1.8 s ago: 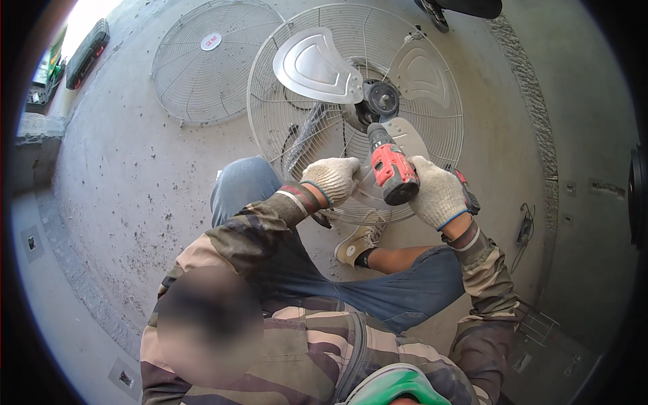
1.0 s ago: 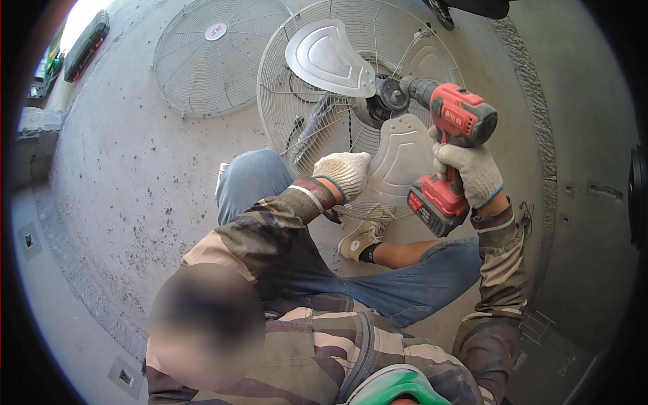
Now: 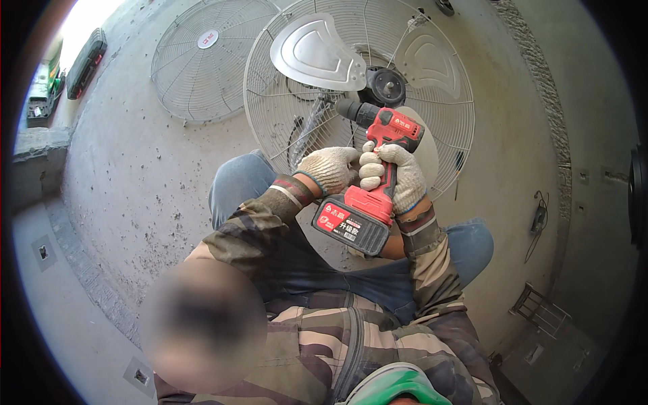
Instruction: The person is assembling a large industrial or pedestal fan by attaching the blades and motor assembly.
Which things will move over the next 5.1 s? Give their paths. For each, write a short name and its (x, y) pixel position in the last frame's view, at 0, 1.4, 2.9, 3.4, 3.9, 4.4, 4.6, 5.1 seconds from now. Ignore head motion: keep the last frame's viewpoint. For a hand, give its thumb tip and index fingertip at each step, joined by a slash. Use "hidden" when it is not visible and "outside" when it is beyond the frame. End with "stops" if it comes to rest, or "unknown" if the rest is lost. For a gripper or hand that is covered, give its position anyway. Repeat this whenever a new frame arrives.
red cordless drill: (385, 157) (540, 229) (375, 222) (387, 196) (490, 150) (419, 90) (422, 85) (420, 70)
left hand: (356, 171)/(355, 165) (344, 147)/(344, 140) (326, 143)/(326, 138) (322, 142)/(323, 133) (354, 154)/(342, 140) (372, 175)/(367, 162) stops
right hand: (382, 150)/(368, 144) (566, 255)/(570, 234) (398, 299)/(361, 249) (403, 290)/(369, 236) (454, 177)/(444, 138) (420, 120)/(435, 102) (423, 114)/(437, 96) (418, 98)/(431, 83)

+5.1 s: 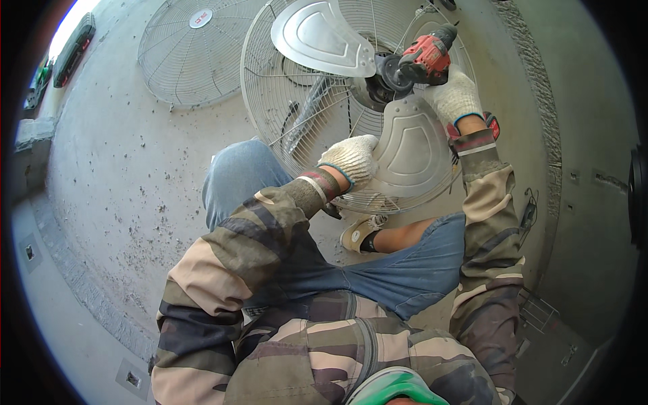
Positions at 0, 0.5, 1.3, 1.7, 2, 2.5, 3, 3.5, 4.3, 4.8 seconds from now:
red cordless drill: (428, 60) (423, 60) (422, 69) (404, 62) (395, 53) (399, 68) (451, 80) (532, 136) (499, 158) (491, 154)
three-blade metal fan with rear guard: (381, 79) (380, 78) (380, 79) (377, 83) (376, 82) (374, 83) (382, 78) (378, 81) (338, 106) (353, 101)
left hand: (374, 166)/(371, 149) (375, 165)/(371, 148) (376, 164)/(371, 148) (375, 164)/(371, 147) (376, 163)/(371, 144) (375, 164)/(371, 145) (351, 152)/(350, 137) (315, 145)/(314, 129) (310, 181)/(298, 168) (337, 164)/(326, 146)
right hand: (425, 88)/(438, 73) (423, 87)/(435, 74) (427, 95)/(438, 80) (415, 86)/(427, 68) (408, 77)/(420, 58) (414, 94)/(425, 73) (443, 107)/(454, 89) (482, 169)/(493, 148) (499, 179)/(500, 163) (497, 173)/(496, 157)

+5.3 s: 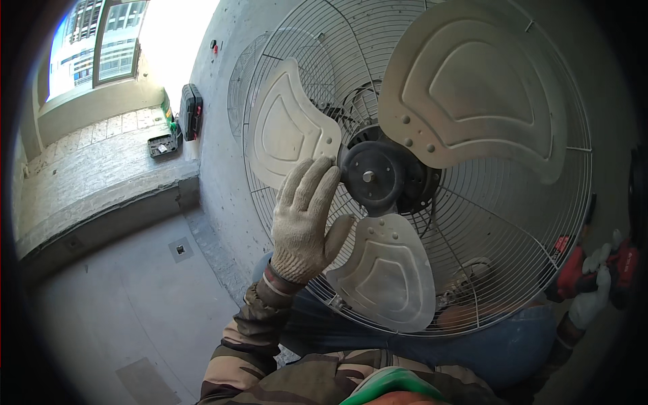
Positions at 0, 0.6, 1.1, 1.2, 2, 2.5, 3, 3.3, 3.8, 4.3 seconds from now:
red cordless drill: (582, 273) (576, 254) (569, 217) (570, 213) (627, 163) (621, 159) stops
three-blade metal fan with rear guard: (383, 177) (381, 179) (372, 187) (371, 187) (383, 165) (402, 158) stops
white tube with red label: hidden hidden hidden hidden hidden hidden hidden (265, 205) (380, 284) (381, 278)
small white tube cap: hidden hidden hidden hidden hidden hidden hidden (261, 197) (402, 294) (380, 300)
left hand: (358, 224)/(343, 175) (373, 210)/(340, 155) (343, 190)/(334, 147) (340, 188)/(333, 147) (350, 171)/(344, 136) (216, 217)/(218, 205) (327, 220)/(325, 220) (269, 206)/(267, 205) (372, 279)/(362, 270) (370, 292)/(377, 270)
right hand: (601, 267)/(613, 231) (592, 257)/(604, 224) (595, 242)/(600, 224) (594, 237)/(608, 215) (617, 148)/(618, 147) (618, 191)/(612, 189) (579, 272)/(578, 263) (580, 318)/(566, 314) (381, 283)/(397, 269) (348, 308)/(347, 280)

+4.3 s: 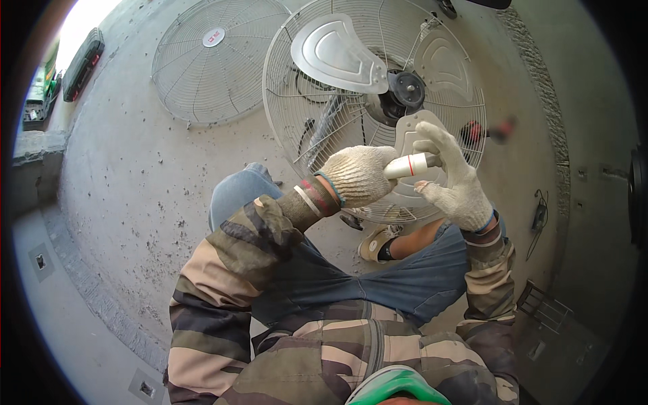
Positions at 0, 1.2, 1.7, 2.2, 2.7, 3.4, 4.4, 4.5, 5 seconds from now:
white tube with red label: (403, 167) (395, 166) (399, 167) (366, 142) (438, 170) (468, 175) (447, 189) (445, 189) (440, 183)
small white tube cap: (433, 160) (467, 176) (530, 196) (461, 204) (450, 181) hidden (458, 184) stops
left hand: (395, 185)/(390, 169) (406, 186)/(402, 171) (407, 193)/(405, 182) (377, 164)/(377, 159) (435, 182)/(431, 175) (475, 189)/(463, 175) (458, 215)/(448, 192) (457, 215)/(447, 191) (453, 208)/(444, 185)
right hand: (424, 166)/(417, 143) (456, 186)/(451, 156) (518, 202)/(514, 175) (450, 200)/(453, 196) (440, 180)/(444, 175) (502, 182)/(510, 170) (486, 186)/(476, 183) (485, 184)/(474, 184) (476, 174)/(466, 177)

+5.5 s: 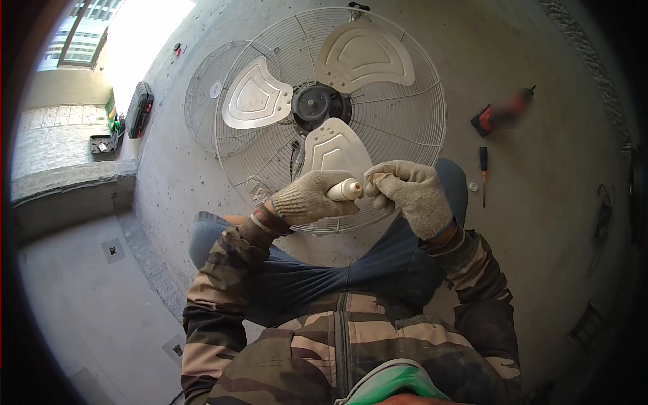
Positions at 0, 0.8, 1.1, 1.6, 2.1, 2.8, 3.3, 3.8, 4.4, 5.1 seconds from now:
white tube with red label: (344, 190) (344, 193) (325, 194) (323, 183) (331, 181) (316, 173) (296, 183) (287, 160) (275, 164) (253, 191)
black and orange screwdriver: (484, 172) (484, 172) (484, 172) (484, 172) (484, 172) (484, 172) (480, 159) (538, 177) (460, 181) (457, 133)
left hand: (355, 214)/(355, 195) (355, 214)/(356, 199) (337, 215)/(342, 202) (333, 206)/(342, 193) (341, 203)/(348, 192) (333, 195)/(339, 177) (312, 197)/(313, 178) (295, 180)/(298, 155) (295, 175)/(290, 175) (263, 192)/(259, 191)
right hand: (380, 175)/(369, 177) (402, 179)/(393, 175) (496, 207)/(492, 204) (452, 270)/(448, 271) (442, 278)/(438, 278) (463, 229)/(466, 227) (479, 166)/(482, 163) (546, 180)/(540, 161) (497, 179)/(493, 161) (436, 115)/(434, 107)

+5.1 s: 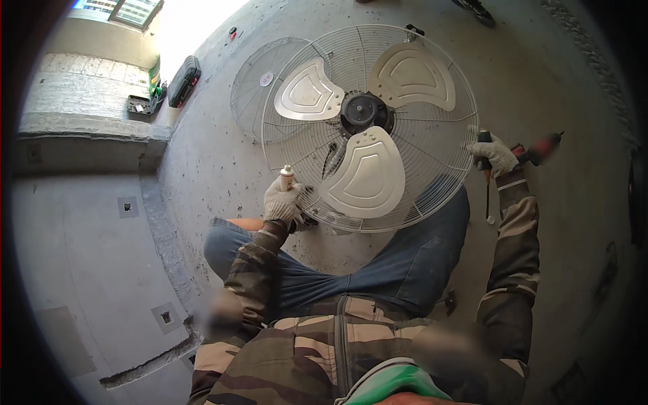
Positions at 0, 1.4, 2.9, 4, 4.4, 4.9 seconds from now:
three-blade metal fan with rear guard: (366, 115) (378, 122) (377, 119) (351, 111) (353, 106) (376, 119)
white tube with red label: (287, 180) (322, 101) (304, 106) (238, 96) (303, 177) (374, 222)
black and orange screwdriver: (486, 162) (483, 114) (472, 145) hidden hidden hidden
left hand: (296, 183)/(292, 182) (337, 113)/(336, 115) (320, 113)/(318, 115) (271, 96)/(276, 98) (351, 178)/(349, 170) (385, 218)/(381, 205)
right hand: (470, 143)/(469, 136) (459, 116)/(464, 107) (452, 147)/(473, 124) (406, 156)/(414, 151) (391, 145)/(401, 145) (414, 127)/(415, 118)

